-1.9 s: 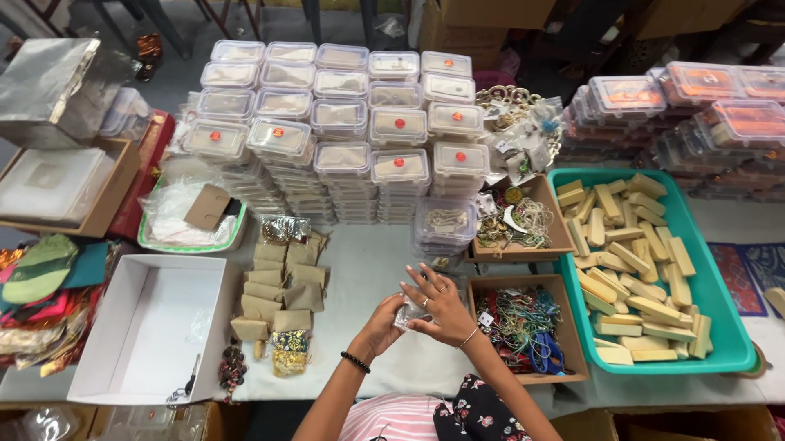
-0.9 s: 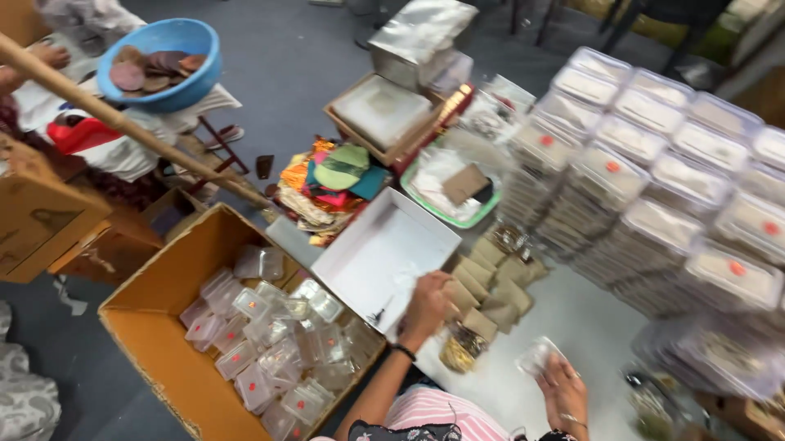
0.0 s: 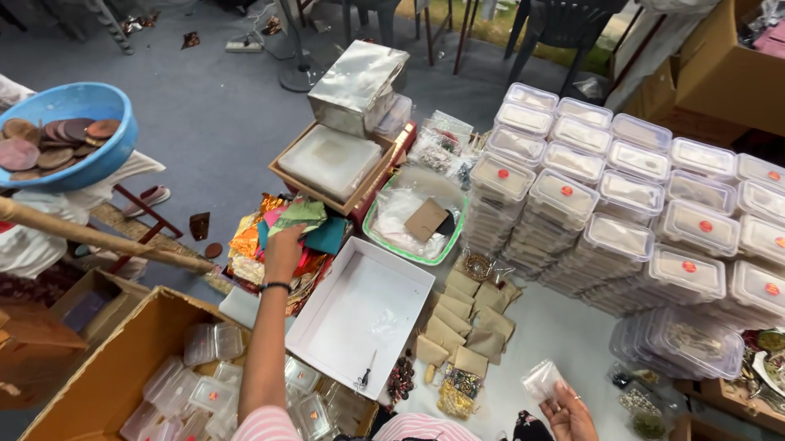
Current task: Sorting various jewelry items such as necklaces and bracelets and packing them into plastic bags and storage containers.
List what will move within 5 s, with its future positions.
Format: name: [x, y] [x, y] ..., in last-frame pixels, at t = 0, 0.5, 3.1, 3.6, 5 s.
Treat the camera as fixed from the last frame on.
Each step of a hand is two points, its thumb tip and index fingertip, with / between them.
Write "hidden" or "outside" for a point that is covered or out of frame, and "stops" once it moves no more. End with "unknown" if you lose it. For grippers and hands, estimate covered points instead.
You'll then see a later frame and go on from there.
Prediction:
small clear plastic bag of jewelry: [542, 381] [553, 389] outside [602, 421] [584, 415]
small clear lidded plastic container with red sticker: hidden hidden [282, 370] [484, 362] [560, 401]
left hand: [295, 236]/[306, 226] [337, 258]/[353, 236] [288, 417]/[282, 367] [463, 402]/[471, 327] [551, 434]/[547, 384]
right hand: [560, 384]/[551, 374] [570, 393]/[563, 390] outside [624, 433]/[624, 414] [593, 431]/[588, 419]

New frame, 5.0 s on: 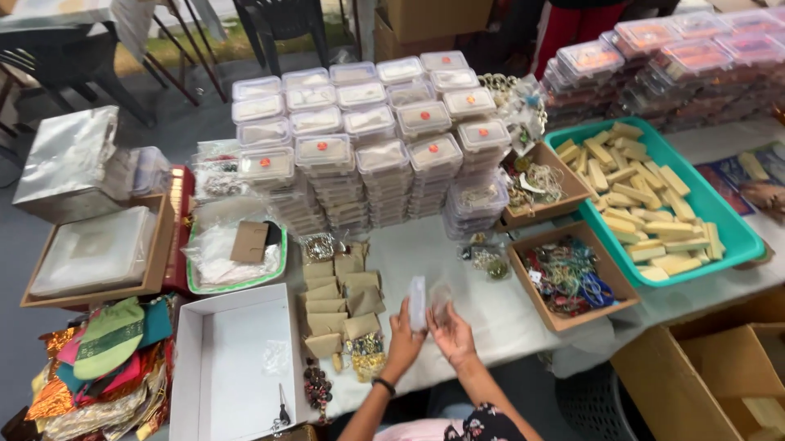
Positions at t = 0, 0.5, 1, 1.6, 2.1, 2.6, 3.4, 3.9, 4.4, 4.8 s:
small clear plastic bag of jewelry: [440, 300] [448, 288] [449, 276] [450, 263] [422, 265] [421, 244] hidden hidden hidden hidden
small clear lidded plastic container with red sticker: [418, 304] [421, 286] [423, 291] [424, 285] [422, 269] [421, 250] [453, 265] [464, 306] [431, 249] [409, 239]
left hand: [427, 331]/[404, 299] [403, 296]/[408, 275] [407, 291]/[412, 275] [406, 290]/[420, 280] [408, 281]/[419, 266] [420, 264]/[418, 256] [460, 260]/[439, 243] [466, 299]/[455, 285] [424, 256]/[428, 242] [448, 207]/[424, 220]
right hand: [451, 306]/[445, 300] [449, 291]/[446, 282] [459, 286]/[446, 289] [444, 276]/[445, 270] [428, 284]/[422, 272] [422, 280]/[421, 244] [474, 269]/[474, 246] [485, 297]/[472, 283] [488, 281]/[483, 275] [493, 221]/[482, 227]

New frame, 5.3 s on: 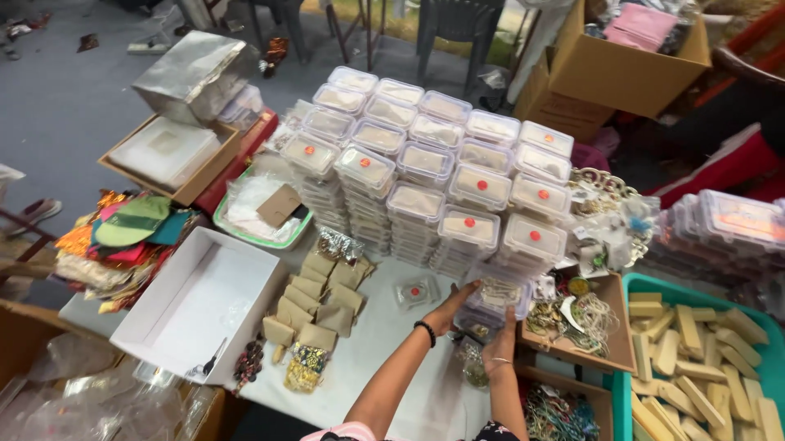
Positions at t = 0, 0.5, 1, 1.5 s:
short stack of clear containers holding pale jewelry: [497, 298] [501, 302] [324, 282] [209, 243]
left hand: [476, 283]/[465, 278] [478, 296]/[463, 279] [288, 305]/[280, 271] [181, 240]/[200, 233]
right hand: [514, 310]/[504, 303] [518, 319]/[515, 313] [356, 308]/[356, 284] [226, 258]/[246, 266]

